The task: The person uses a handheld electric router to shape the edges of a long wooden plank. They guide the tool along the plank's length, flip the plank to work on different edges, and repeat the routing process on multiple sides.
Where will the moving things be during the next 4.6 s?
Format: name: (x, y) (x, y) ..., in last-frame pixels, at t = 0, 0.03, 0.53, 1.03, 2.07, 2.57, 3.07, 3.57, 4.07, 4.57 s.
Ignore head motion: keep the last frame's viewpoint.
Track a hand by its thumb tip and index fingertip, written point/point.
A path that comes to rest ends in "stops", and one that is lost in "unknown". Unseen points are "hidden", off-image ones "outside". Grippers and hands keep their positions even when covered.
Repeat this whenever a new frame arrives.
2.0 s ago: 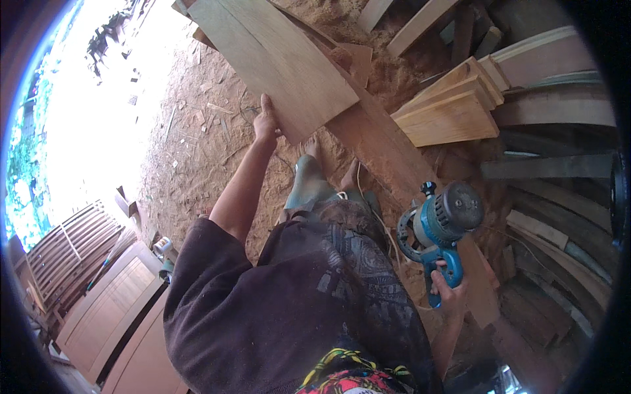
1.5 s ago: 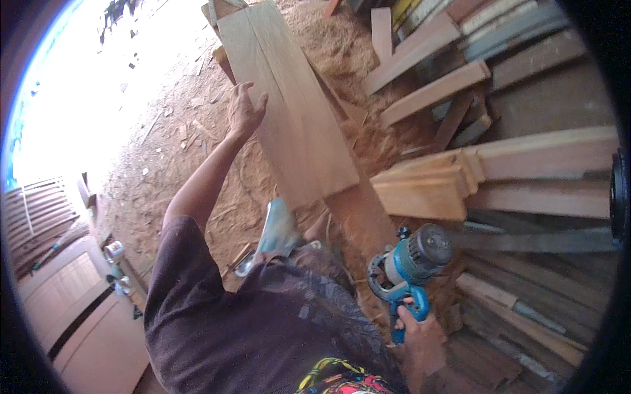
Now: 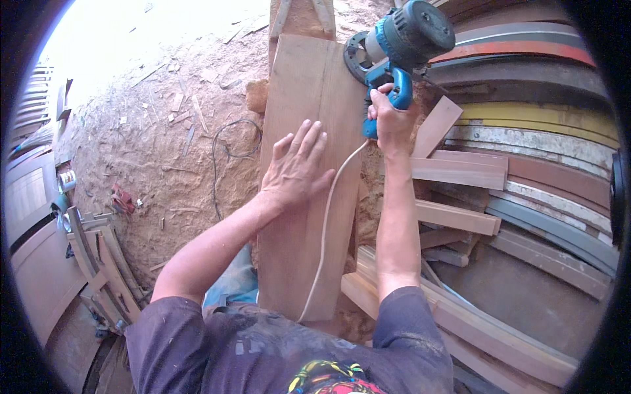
blue and black electric router: (399, 44) (400, 44) (397, 46) (397, 65) (368, 215) (349, 280) (344, 296) (367, 261) (410, 118) (412, 46)
left hand: (330, 172)/(321, 133) (329, 171)/(320, 131) (340, 91)/(321, 67) (356, 76)/(338, 45) (331, 218)/(325, 179) (320, 276)/(319, 245) (315, 299)/(316, 267) (328, 261)/(325, 220) (364, 123)/(353, 71) (367, 43)/(350, 12)
right hand: (376, 88)/(379, 89) (375, 89)/(378, 89) (371, 89)/(374, 91) (368, 116)/(371, 116) (338, 264)/(340, 264) (325, 312)/(328, 312) (328, 321)/(331, 317) (336, 301)/(341, 293) (376, 170)/(380, 166) (389, 83)/(392, 84)

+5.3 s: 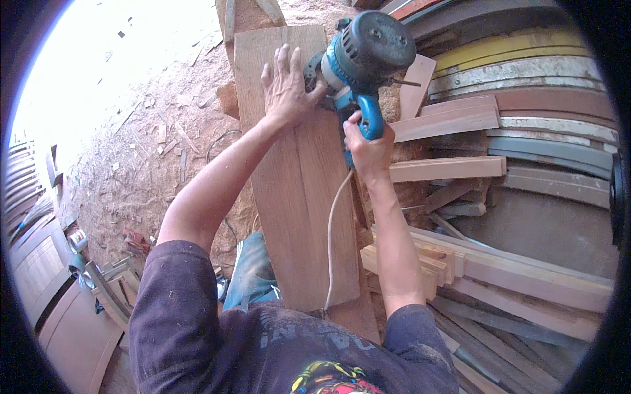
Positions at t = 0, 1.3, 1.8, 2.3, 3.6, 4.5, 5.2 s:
blue and black electric router: (361, 59) (370, 221) (362, 275) (363, 295) (355, 267) (349, 255) (353, 209)
long wide wooden plank: (296, 156) (296, 156) (296, 156) (288, 180) (285, 176) (290, 161) (290, 161)
left hand: (324, 83)/(294, 48) (335, 231)/(315, 200) (330, 281)/(316, 257) (285, 237)/(243, 215) (283, 243)/(243, 222) (296, 185)/(282, 155) (297, 187)/(284, 159)
right hand: (349, 122)/(348, 123) (354, 270)/(355, 270) (350, 311)/(351, 310) (349, 325)/(351, 326) (343, 306)/(346, 308) (345, 294)/(349, 287) (340, 262)/(344, 262)

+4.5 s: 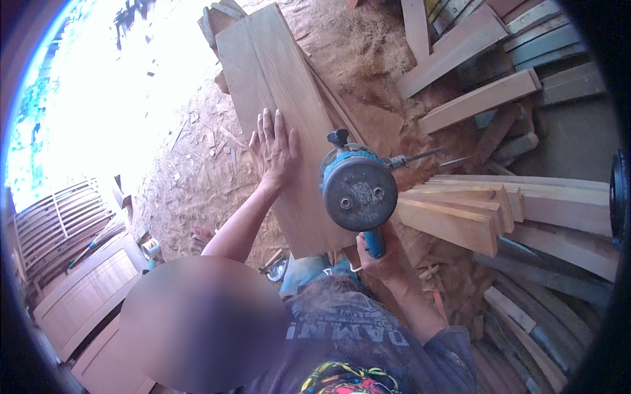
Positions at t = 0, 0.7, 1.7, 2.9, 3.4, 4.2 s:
blue and black electric router: (358, 189) (349, 139) (327, 68) (288, 3) outside (302, 11)
left hand: (294, 132)/(275, 111) (297, 135)/(279, 114) (307, 137)/(285, 115) (315, 143)/(290, 119) (316, 145)/(291, 121) (309, 138)/(291, 117)
right hand: (361, 236)/(364, 227) (349, 199)/(352, 198) (334, 128)/(334, 125) (303, 48)/(304, 45) (291, 27)/(292, 24) (316, 57)/(315, 53)

